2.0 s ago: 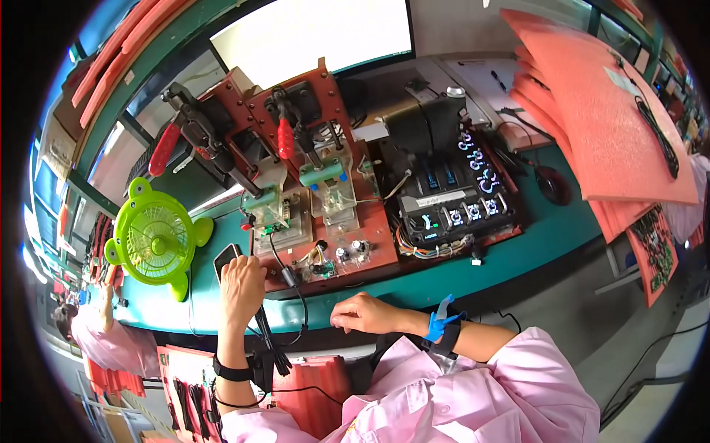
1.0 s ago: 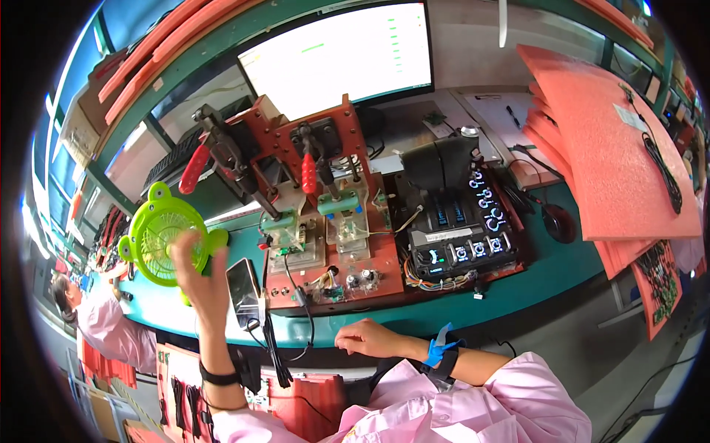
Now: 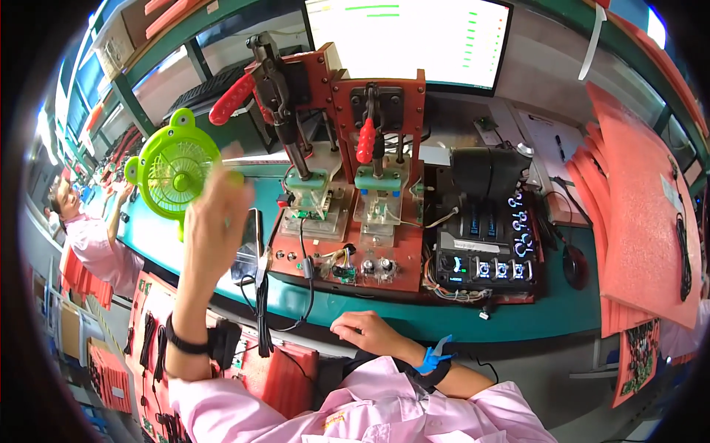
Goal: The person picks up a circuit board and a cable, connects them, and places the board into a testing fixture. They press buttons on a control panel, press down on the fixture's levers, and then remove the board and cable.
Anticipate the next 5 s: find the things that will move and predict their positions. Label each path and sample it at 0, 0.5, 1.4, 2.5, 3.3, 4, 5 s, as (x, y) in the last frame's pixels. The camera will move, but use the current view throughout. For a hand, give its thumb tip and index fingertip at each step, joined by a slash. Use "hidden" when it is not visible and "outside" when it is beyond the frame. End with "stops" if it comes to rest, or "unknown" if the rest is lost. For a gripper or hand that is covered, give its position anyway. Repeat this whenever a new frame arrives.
green circuit board: (304, 214) (304, 214) (304, 214) (304, 214) (304, 214) (304, 214) (305, 199)
bundled black USB cable: (263, 313) (267, 326) (264, 318) (267, 309) (268, 319) (302, 328) (317, 361)
left hand: (244, 199)/(240, 186) (266, 293)/(254, 299) (266, 276)/(252, 281) (290, 251)/(294, 245) (296, 261)/(288, 254) (253, 308)/(246, 274) (276, 219)/(290, 187)
right hand: (338, 329)/(335, 328) (338, 330)/(337, 329) (339, 335)/(338, 333) (335, 319)/(334, 320) (330, 322)/(328, 318) (307, 348)/(296, 303) (294, 332)/(283, 279)

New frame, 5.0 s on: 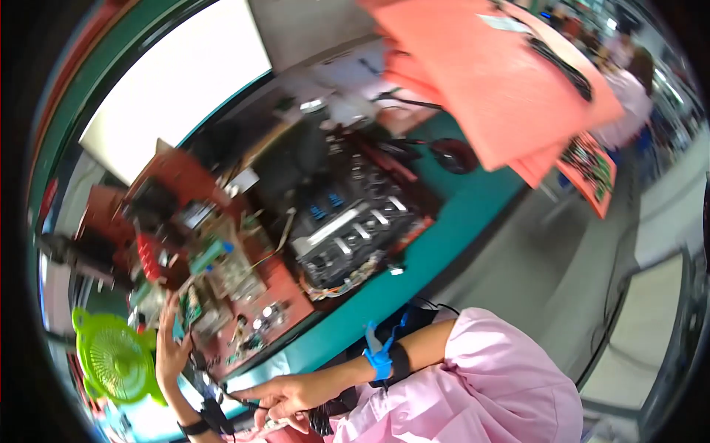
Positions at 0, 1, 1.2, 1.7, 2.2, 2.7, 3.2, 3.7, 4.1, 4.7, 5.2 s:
green circuit board: (191, 305) (336, 372) (392, 362) (355, 376) (358, 376) (363, 362) stops
bundled black USB cable: (311, 416) (391, 388) (412, 378) (400, 383) (391, 387) (396, 380) (396, 385) stops
left hand: (194, 332)/(180, 299) (300, 376)/(283, 350) (367, 366)/(339, 335) (286, 395)/(320, 334) (315, 379)/(355, 345) (351, 371)/(340, 348) (361, 384)/(343, 352) (361, 386)/(342, 349) (362, 386)/(343, 349) (363, 384)/(344, 349) (364, 383)/(349, 350)
right hand: (272, 411)/(229, 380) (326, 382)/(316, 372) (373, 353)/(369, 353) (354, 367)/(341, 372) (383, 376)/(367, 379) (382, 370)/(366, 365) (380, 373)/(364, 371) (381, 372)/(365, 368) (381, 369)/(367, 369) stops

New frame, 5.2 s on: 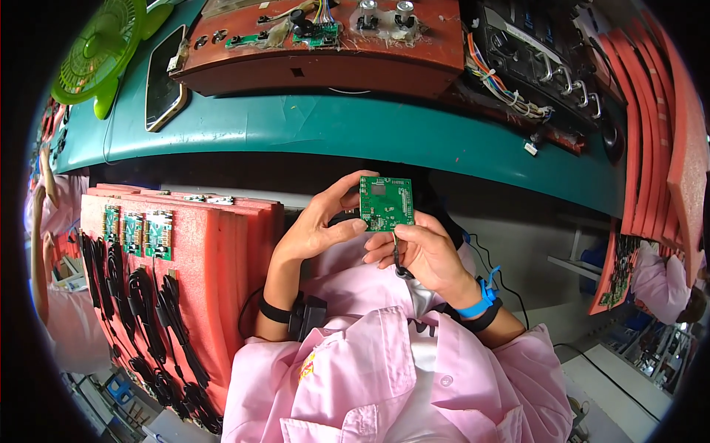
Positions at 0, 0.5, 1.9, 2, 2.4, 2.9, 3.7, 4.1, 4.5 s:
green circuit board: (386, 204) (383, 207) (378, 211) (378, 211) (374, 205) (373, 211) stops
left hand: (366, 230)/(372, 175) (363, 240)/(367, 180) (361, 244)/(366, 179) (361, 243)/(366, 179) (363, 243)/(360, 176) (361, 247)/(355, 186) (360, 252)/(350, 191) unknown
right hand: (401, 224)/(376, 216) (398, 226)/(372, 218) (386, 231)/(368, 223) (386, 231)/(368, 223) (385, 228)/(367, 222) (385, 232)/(364, 227) stops

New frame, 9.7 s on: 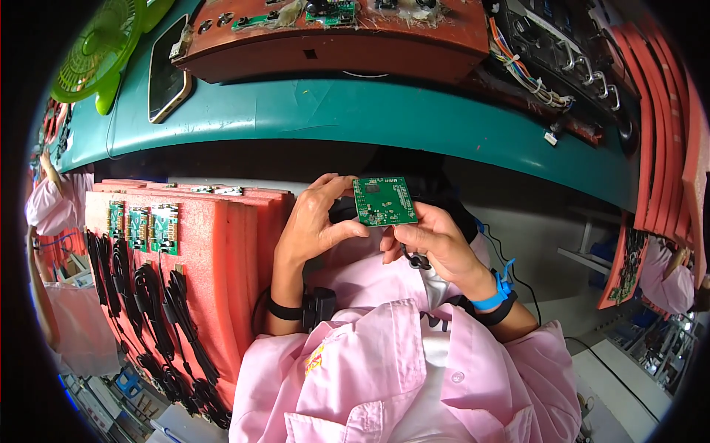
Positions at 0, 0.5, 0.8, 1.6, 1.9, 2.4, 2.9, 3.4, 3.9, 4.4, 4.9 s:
green circuit board: (385, 202) (385, 202) (386, 201) (387, 200) (387, 199) (389, 204) (402, 189) (574, 202) (529, 190) (476, 169) hidden
bundled black USB cable: (417, 260) (417, 260) (418, 261) (422, 259) (422, 260) (422, 262) (414, 254) (411, 245) (521, 285) (384, 238) (259, 192)
left hand: (371, 241)/(354, 179) (372, 240)/(353, 180) (374, 241)/(355, 181) (377, 238)/(359, 176) (378, 239)/(359, 177) (378, 243)/(359, 183) (398, 262)/(397, 176) (509, 313)/(616, 122) (497, 277)/(551, 69) (407, 285)/(521, 47) unknown
right hand: (398, 231)/(383, 221) (398, 231)/(383, 222) (397, 231)/(384, 222) (399, 228)/(386, 207) unknown

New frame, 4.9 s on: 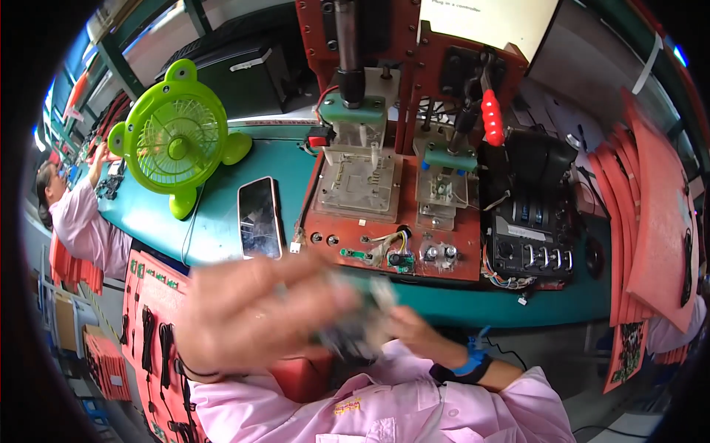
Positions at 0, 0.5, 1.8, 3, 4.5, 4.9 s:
green circuit board: (361, 310) (353, 173) (356, 186) stops
bundled black USB cable: (353, 346) (339, 351) (371, 355) (352, 346) (282, 304) (276, 301)
left hand: (318, 330)/(346, 280) (335, 192)/(348, 164) unknown
right hand: (378, 325)/(370, 330) (351, 363)/(311, 316) (371, 380)/(363, 347) (373, 373)/(360, 341) (409, 317)/(401, 319) (398, 317)/(392, 319)

